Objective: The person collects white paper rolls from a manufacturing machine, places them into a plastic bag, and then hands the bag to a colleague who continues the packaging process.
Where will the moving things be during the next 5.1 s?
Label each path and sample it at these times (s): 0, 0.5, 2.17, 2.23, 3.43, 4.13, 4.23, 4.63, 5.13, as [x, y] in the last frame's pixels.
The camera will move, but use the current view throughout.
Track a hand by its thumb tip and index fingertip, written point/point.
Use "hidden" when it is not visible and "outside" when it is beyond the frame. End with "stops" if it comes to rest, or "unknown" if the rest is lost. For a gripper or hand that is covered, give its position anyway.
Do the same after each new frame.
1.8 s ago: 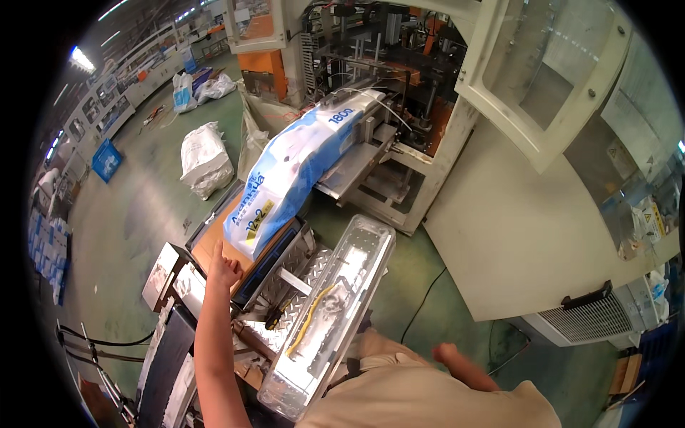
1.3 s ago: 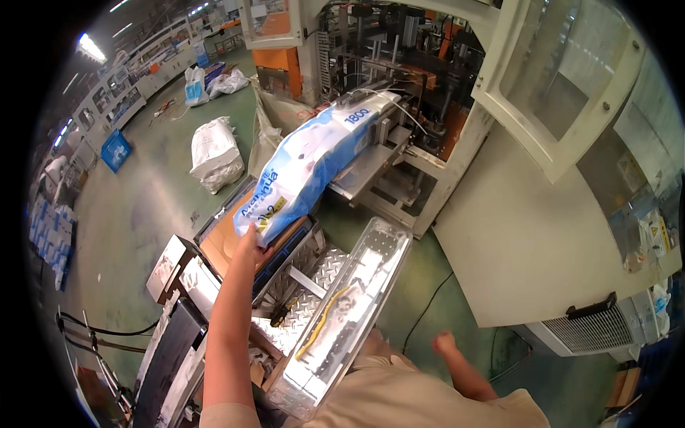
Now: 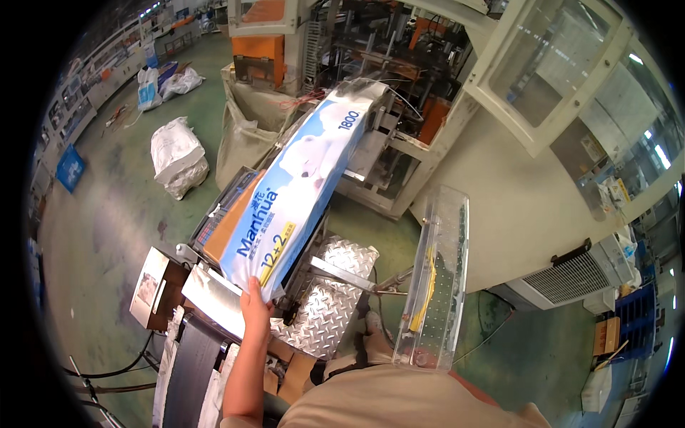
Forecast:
blue and white plastic bag: [303, 182] [247, 248] [242, 250] [242, 253] outside [490, 340] [481, 322] [472, 307] [441, 249]
left hand: [251, 276]/[262, 281] [173, 346]/[178, 338] [267, 188]/[257, 171] [273, 194]/[265, 181] unknown
right hand: [402, 364]/[399, 354] [327, 343]/[317, 335] [299, 216]/[297, 226] [298, 219]/[296, 230] outside [563, 330]/[570, 325] [544, 315]/[555, 314] [515, 268]/[521, 277] [452, 195]/[449, 192]

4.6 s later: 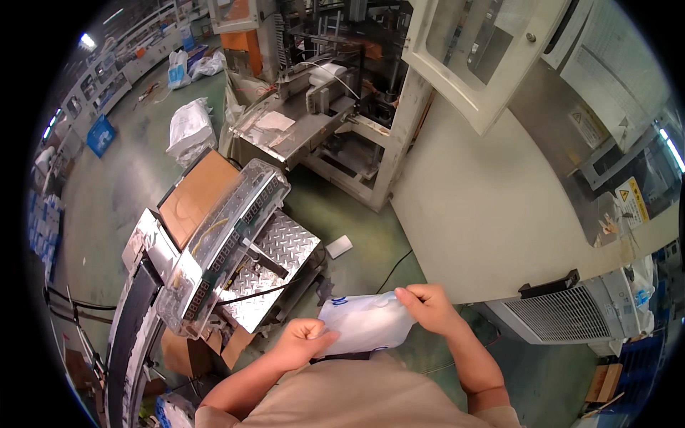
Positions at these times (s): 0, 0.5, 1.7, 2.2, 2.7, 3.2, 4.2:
blue and white plastic bag: [364, 322] [354, 231] [348, 218] [336, 213] [335, 216] [336, 210] [341, 217]
white paper roll: [323, 74] [323, 74] [319, 81] [284, 103] [367, 184] [347, 217] [353, 227]
left hand: [338, 335]/[305, 340] [367, 261]/[361, 263] [353, 238]/[357, 239] [361, 237]/[362, 227] [362, 245]/[369, 231] [372, 250]/[379, 239] [373, 249]/[377, 242]
right hand: [401, 290]/[417, 306] [372, 183]/[376, 181] [322, 89]/[330, 75] [303, 115]/[305, 99] [403, 194]/[375, 189] [370, 232]/[355, 212] [377, 232]/[363, 233]

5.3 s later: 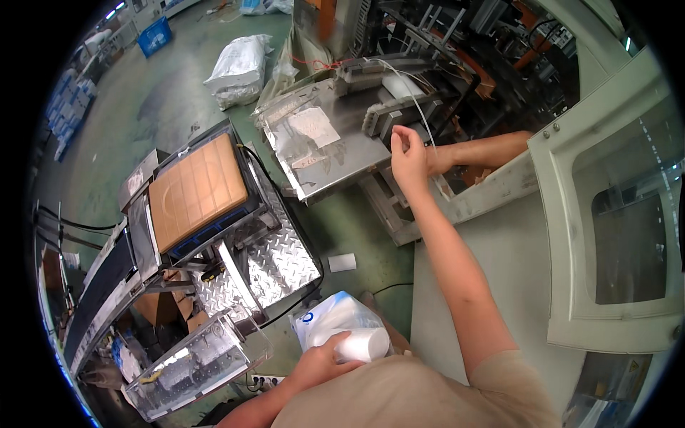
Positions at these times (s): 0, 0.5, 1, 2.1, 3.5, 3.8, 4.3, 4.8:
blue and white plastic bag: [332, 319] [328, 312] [326, 314] [329, 307] [317, 324] [307, 328] [313, 354] [347, 399]
white paper roll: [362, 345] [351, 340] [352, 344] [358, 337] [346, 358] [346, 370] [353, 389] [379, 423]
white paper roll: [401, 87] [396, 84] [396, 85] [369, 98] [360, 304] [362, 348] [364, 363] [398, 403]
left hand: [363, 368]/[346, 335] [358, 363]/[340, 337] [349, 369]/[340, 341] [356, 362]/[350, 333] [351, 383]/[351, 351] [345, 394]/[348, 376] [354, 416]/[344, 410] outside
right hand: [394, 138]/[397, 132] [396, 90]/[408, 84] [396, 102]/[408, 92] [362, 113]/[378, 103] [373, 307]/[358, 301] [372, 362]/[359, 336] [369, 369]/[362, 351] [401, 412]/[400, 388]

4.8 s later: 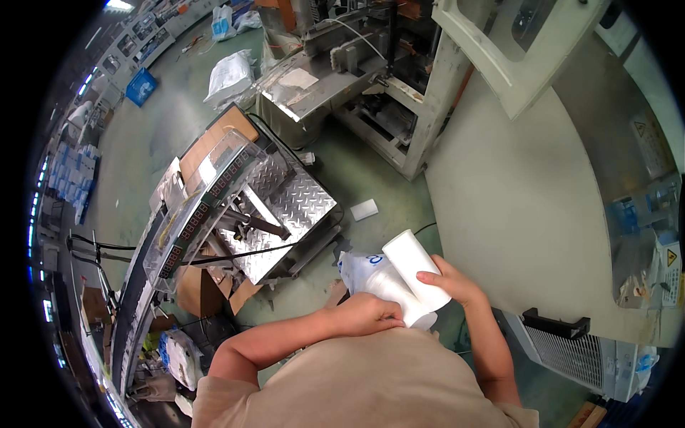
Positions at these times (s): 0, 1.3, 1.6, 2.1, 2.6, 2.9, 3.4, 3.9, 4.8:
blue and white plastic bag: [361, 271] [380, 284] [367, 269] [388, 267] [384, 272] [373, 262] [375, 265] [384, 280] [372, 291]
white paper roll: [402, 300] [400, 313] [381, 299] hidden hidden hidden hidden hidden [377, 316]
white paper roll: [416, 270] [426, 279] [411, 282] [379, 303] [374, 305] [374, 297] [366, 292] [373, 294] [397, 305]
left hand: [400, 327]/[396, 322] [387, 323]/[383, 295] [371, 308]/[382, 290] [361, 321]/[372, 301] [360, 318]/[371, 296] [347, 301]/[353, 290] [337, 298]/[340, 297] [359, 296]/[361, 292] [381, 305]/[376, 305]
right hand: [419, 274]/[420, 264] [435, 281]/[415, 273] [417, 289]/[403, 273] [374, 333]/[396, 284] [380, 313]/[368, 291] [378, 294]/[363, 290] [369, 289]/[355, 288] [377, 284]/[366, 293] [398, 313]/[402, 293]

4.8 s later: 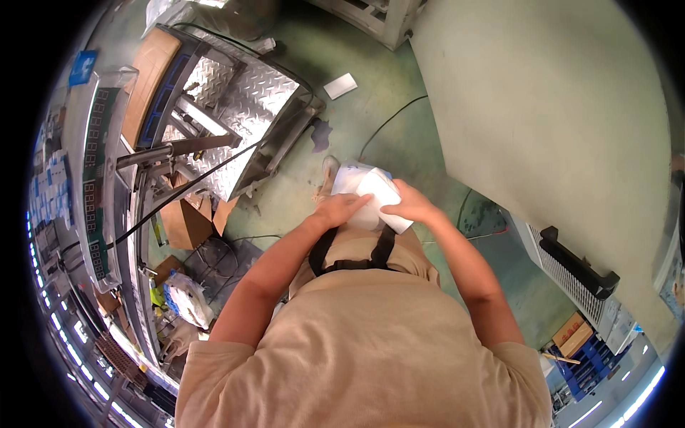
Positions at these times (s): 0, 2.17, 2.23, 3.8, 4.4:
white paper roll: [363, 215] [347, 212] [347, 212] [356, 213] [356, 210]
white paper roll: [385, 200] [372, 200] [370, 200] [380, 198] [373, 192]
left hand: [366, 201]/[361, 200] [348, 178]/[341, 180] [349, 179]/[342, 181] [382, 200]/[366, 174] [376, 188]/[368, 173]
right hand: [386, 211]/[391, 184] [376, 186]/[371, 192] [375, 185]/[369, 190] [387, 184]/[391, 184] [363, 196]/[374, 183]

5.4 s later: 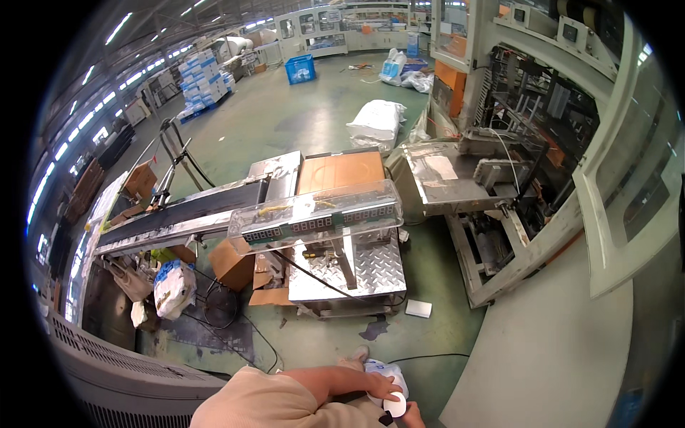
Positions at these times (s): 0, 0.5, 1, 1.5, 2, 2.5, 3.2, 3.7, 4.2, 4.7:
blue and white plastic bag: [385, 374] [387, 377] [397, 383] [391, 380] [389, 379] [395, 385] [391, 385] [388, 388] [398, 388] [397, 388]
white paper roll: [395, 402] [391, 398] [393, 398] [387, 400] [383, 398] [380, 394] [398, 377] [401, 382] [403, 386] [405, 388]
left hand: [397, 404]/[401, 393] [391, 396]/[394, 385] [393, 396]/[389, 377] [382, 377]/[379, 371] [395, 375]/[390, 373] [390, 377]/[385, 375] [397, 367]/[397, 364] [400, 373]/[399, 371] stops
right hand: [394, 404]/[398, 405] [395, 406]/[397, 407] [405, 407]/[405, 407] [404, 385]/[404, 383] [399, 384]/[410, 382] [409, 400]/[414, 399] [388, 390]/[409, 385] [396, 382]/[401, 391] [386, 376]/[375, 382] [371, 398]/[385, 394]

